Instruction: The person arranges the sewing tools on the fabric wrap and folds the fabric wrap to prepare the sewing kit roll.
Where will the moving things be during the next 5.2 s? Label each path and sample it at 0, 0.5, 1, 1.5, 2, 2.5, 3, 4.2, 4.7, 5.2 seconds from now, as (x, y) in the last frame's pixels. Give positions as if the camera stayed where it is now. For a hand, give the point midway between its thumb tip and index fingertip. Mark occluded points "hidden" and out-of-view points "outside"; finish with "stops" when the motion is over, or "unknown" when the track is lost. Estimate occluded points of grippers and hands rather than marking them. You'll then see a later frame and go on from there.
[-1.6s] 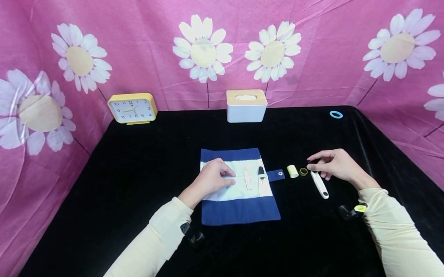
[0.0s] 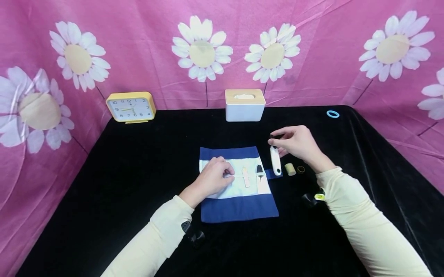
white thread snips with black cap: (275, 158) (245, 157) (240, 156) (238, 158) (238, 162) (237, 166) (237, 173) (237, 181) stops
right hand: (276, 139) (249, 139) (245, 140) (243, 144) (241, 147) (239, 153) (238, 159) (240, 168) (240, 170) (242, 164)

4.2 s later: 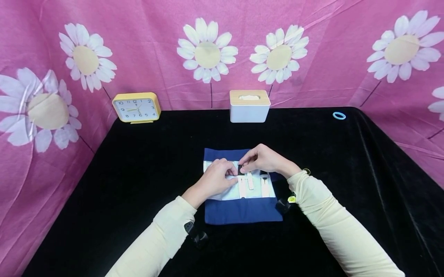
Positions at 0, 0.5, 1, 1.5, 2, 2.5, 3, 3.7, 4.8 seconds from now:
gold thimble ring: (306, 172) (306, 172) (306, 172) (306, 172) (306, 172) (306, 172) (307, 169) (305, 164) (244, 161)
left hand: (241, 180) (241, 180) (240, 179) (230, 170) (230, 177) stops
right hand: (245, 169) (244, 171) (246, 165) (286, 151) (312, 162) (315, 168) (316, 171) (313, 165) (249, 163)

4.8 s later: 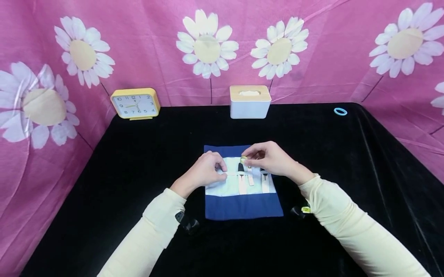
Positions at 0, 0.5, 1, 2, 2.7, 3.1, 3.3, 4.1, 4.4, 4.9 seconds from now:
gold thimble ring: (243, 159) (234, 163) (231, 165) (230, 167) (229, 167) (229, 168) (230, 168) stops
right hand: (249, 161) (238, 164) (235, 167) (236, 167) (234, 168) (235, 169) (235, 172) stops

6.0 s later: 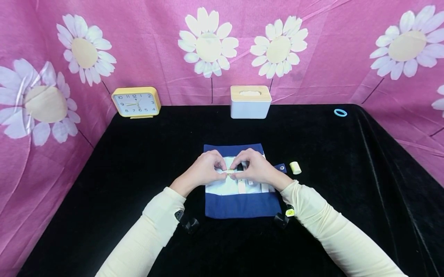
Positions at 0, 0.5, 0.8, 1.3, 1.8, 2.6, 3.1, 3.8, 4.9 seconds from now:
pale yellow thread spool: (295, 168) (295, 168) (295, 168) (295, 168) (295, 168) (295, 168) (294, 168) (295, 161) (269, 154)
left hand: (229, 175) (229, 175) (229, 175) (227, 172) (224, 168) (214, 169) (212, 172) (213, 177) (212, 177)
right hand: (235, 175) (235, 175) (235, 174) (235, 172) (252, 162) (300, 166) (304, 170) (304, 163) (276, 156)

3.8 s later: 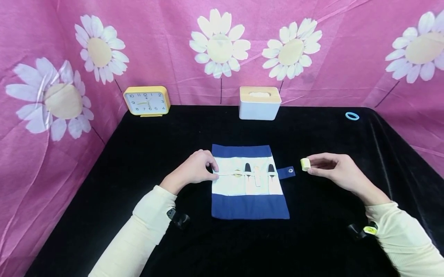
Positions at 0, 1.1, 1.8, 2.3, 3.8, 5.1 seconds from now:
pale yellow thread spool: (305, 164) (278, 156) (255, 160) (240, 162) (223, 165) (223, 165)
right hand: (314, 166) (286, 158) (261, 162) (246, 164) (228, 166) (228, 164)

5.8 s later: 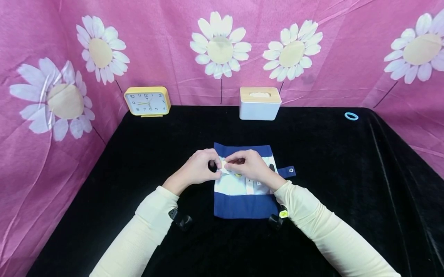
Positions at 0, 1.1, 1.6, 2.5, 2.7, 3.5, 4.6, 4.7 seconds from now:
right hand: (229, 165) (230, 164) (230, 164) (228, 166) (228, 168) (228, 172) stops

